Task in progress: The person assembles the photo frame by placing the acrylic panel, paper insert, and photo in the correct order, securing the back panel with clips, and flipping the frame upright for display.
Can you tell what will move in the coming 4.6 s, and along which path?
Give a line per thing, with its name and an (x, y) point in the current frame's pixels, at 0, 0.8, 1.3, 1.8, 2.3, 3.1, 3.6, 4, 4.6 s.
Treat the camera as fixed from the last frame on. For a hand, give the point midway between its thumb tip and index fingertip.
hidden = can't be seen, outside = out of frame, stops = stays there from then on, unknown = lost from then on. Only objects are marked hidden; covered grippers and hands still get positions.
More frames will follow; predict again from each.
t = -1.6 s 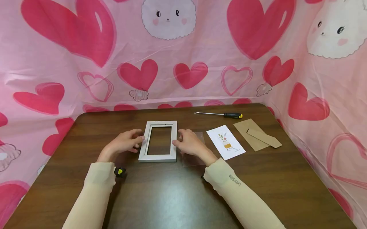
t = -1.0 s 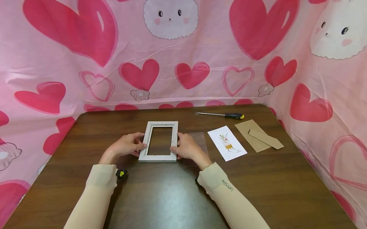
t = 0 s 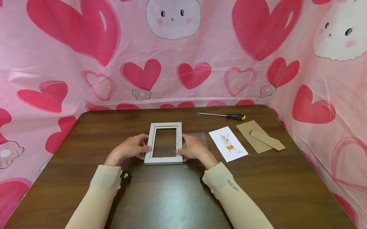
right hand: (178, 145) (178, 149) (178, 152) (182, 141) (199, 138) (202, 147) (207, 145) (204, 143) (200, 146)

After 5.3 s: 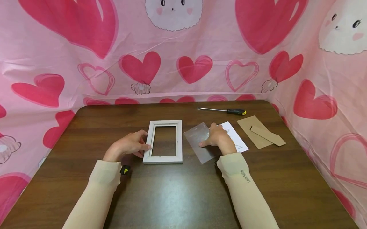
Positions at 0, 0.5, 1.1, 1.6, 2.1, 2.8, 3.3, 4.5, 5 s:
clear acrylic panel: (202, 142) (204, 141) (203, 136) (191, 125) (177, 126) (165, 134) (164, 137) stops
right hand: (207, 138) (211, 134) (211, 129) (200, 121) (188, 121) (175, 128) (172, 131) stops

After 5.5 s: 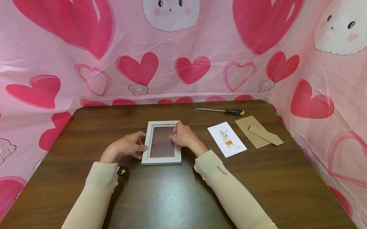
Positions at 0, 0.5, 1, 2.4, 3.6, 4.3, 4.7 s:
right hand: (172, 135) (172, 136) (173, 135) (173, 134) (218, 136) (219, 141) (219, 140)

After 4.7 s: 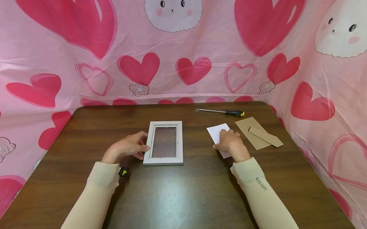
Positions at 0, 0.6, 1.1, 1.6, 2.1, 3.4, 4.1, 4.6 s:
rabbit picture card: (226, 140) (225, 140) (227, 139) (227, 135) (225, 130) (199, 121) (173, 127) (167, 134)
right hand: (219, 141) (218, 142) (221, 144) (221, 136) (224, 127) (209, 121) (182, 125) (175, 130)

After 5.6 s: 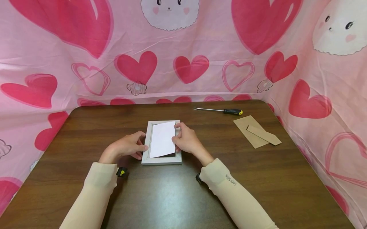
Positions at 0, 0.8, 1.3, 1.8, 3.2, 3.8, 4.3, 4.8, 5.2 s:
right hand: (173, 133) (171, 136) (171, 137) (170, 137) (172, 135) (201, 120) (228, 113) (250, 116) (253, 121)

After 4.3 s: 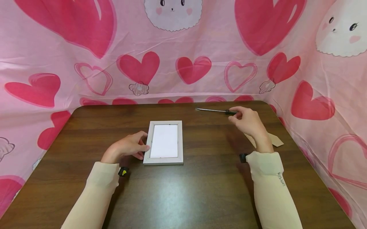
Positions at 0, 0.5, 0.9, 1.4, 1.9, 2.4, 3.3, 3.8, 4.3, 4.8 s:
brown back panel with stand: (256, 133) (256, 133) (256, 133) (256, 133) (255, 133) (254, 134) (252, 136) (251, 136) (248, 136) (241, 131)
right hand: (230, 114) (252, 117) (256, 122) (258, 126) (259, 129) (259, 131) (259, 133) (259, 134) (256, 132) (249, 125)

